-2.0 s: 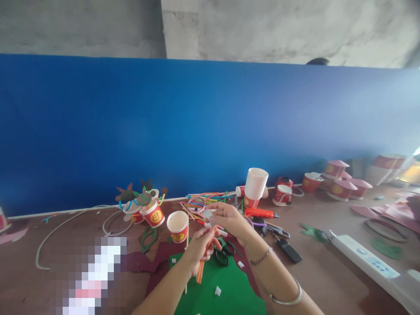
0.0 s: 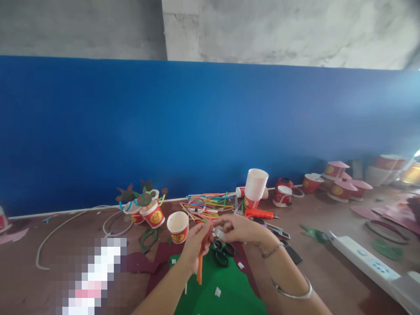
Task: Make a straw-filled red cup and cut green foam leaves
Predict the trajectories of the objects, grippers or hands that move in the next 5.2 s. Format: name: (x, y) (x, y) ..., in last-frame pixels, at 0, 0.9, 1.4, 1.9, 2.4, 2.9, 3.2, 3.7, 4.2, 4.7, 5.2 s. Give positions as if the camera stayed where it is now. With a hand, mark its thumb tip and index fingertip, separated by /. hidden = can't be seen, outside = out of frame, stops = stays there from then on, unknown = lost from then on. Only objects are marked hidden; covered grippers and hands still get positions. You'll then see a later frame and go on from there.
orange straw bundle: (201, 257) (207, 248) (213, 240) (204, 248) (202, 252) (207, 251) (209, 236) (208, 231) (202, 243) (201, 244) (199, 246)
left hand: (211, 223)/(210, 232) (215, 227)/(216, 229) (215, 228)/(214, 233) (212, 226)/(212, 232) (210, 225)/(208, 233) (215, 227)/(215, 228) (214, 227)/(216, 230) (213, 232)/(211, 235) (209, 223)/(209, 231) stops
right hand: (225, 242)/(213, 230) (216, 231)/(208, 224) (217, 231)/(209, 219) (221, 230)/(213, 221) (220, 233)/(213, 225) (218, 230)/(210, 220) (218, 235)/(206, 223) (207, 225)/(202, 219) (219, 239)/(207, 224) (223, 239)/(209, 225) (225, 226)/(217, 217)

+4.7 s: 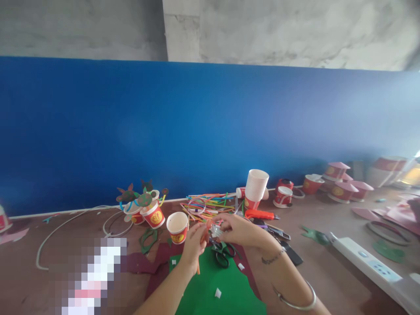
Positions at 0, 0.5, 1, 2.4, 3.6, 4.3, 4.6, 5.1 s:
orange straw bundle: (201, 245) (199, 246) (204, 231) (188, 238) (201, 237) (212, 268) (222, 267) (221, 252)
small clear tape roll: (216, 231) (216, 230) (215, 241) (200, 245) hidden (200, 228) stops
black-handled scissors: (222, 252) (222, 252) (221, 252) (225, 244) (225, 241) (221, 257) stops
left hand: (209, 223)/(209, 229) (210, 223)/(209, 231) (213, 229)/(212, 236) (194, 243)/(204, 240) (200, 246)/(207, 238) (212, 241)/(211, 244) (220, 245)/(217, 243) (221, 245)/(217, 243)
right hand: (223, 240)/(209, 226) (225, 227)/(217, 218) (226, 259)/(217, 243) (235, 252)/(218, 240) (228, 249)/(224, 237) (218, 236)/(218, 251) (218, 236)/(220, 252) (221, 235)/(217, 237)

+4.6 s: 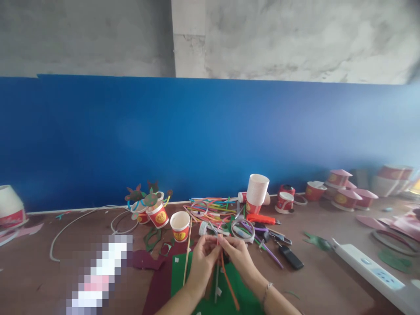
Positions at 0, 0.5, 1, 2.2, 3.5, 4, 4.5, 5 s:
orange straw bundle: (222, 265) (222, 251) (207, 241) (210, 233) (210, 228) (210, 231) (210, 233) (210, 234)
left hand: (222, 243)/(218, 242) (222, 244)/(218, 243) (208, 232)/(207, 237) (211, 236)/(211, 227) (201, 231)/(206, 228) (208, 231)/(210, 238) (209, 233)/(212, 243) (209, 232)/(213, 242)
right hand: (220, 235)/(221, 252) (222, 235)/(219, 237) (204, 235)/(203, 239) (213, 227)/(213, 218) (219, 219)/(218, 232) (215, 223)/(209, 228) (212, 230)/(205, 226) (210, 231)/(204, 225)

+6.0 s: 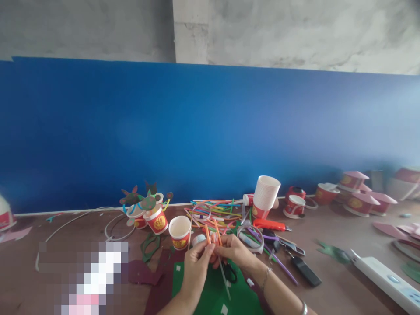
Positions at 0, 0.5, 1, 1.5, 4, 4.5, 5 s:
orange straw bundle: (215, 245) (217, 243) (195, 225) (201, 219) hidden (219, 238) (215, 244)
red paper cup: (180, 233) (180, 233) (180, 233) (188, 219) (211, 249) stops
left hand: (214, 244)/(216, 255) (209, 240)/(214, 252) (192, 242)/(196, 260) (199, 250)/(204, 274) (218, 255)/(208, 233) (222, 257)/(210, 235) unknown
right hand: (211, 248)/(208, 255) (213, 247)/(210, 256) (190, 231)/(191, 235) (193, 221)/(194, 224) unknown

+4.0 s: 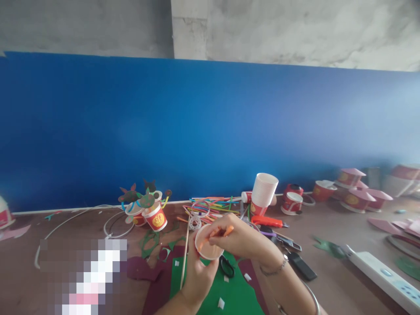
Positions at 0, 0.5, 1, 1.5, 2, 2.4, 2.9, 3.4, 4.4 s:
orange straw bundle: hidden (216, 234) (212, 240) (216, 240) hidden hidden hidden hidden (205, 231)
red paper cup: (209, 245) (209, 245) (210, 247) (212, 248) (213, 249) (213, 250) (213, 251) (214, 253) (202, 232)

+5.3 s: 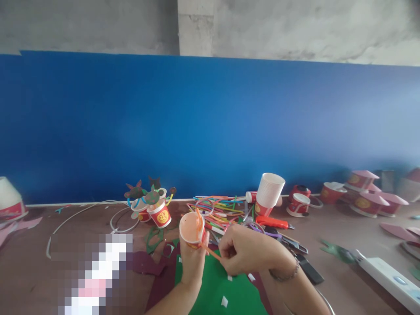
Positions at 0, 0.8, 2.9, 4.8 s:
orange straw bundle: (204, 242) (223, 260) (220, 253) hidden
red paper cup: (192, 231) (209, 240) (208, 236) (207, 236)
left hand: (207, 233)/(196, 221) (221, 249)/(208, 226) (224, 247)/(214, 220) (217, 247)/(208, 219)
right hand: (232, 265)/(235, 270) (212, 232)/(215, 244) (210, 225)/(208, 229) (208, 222)/(206, 233)

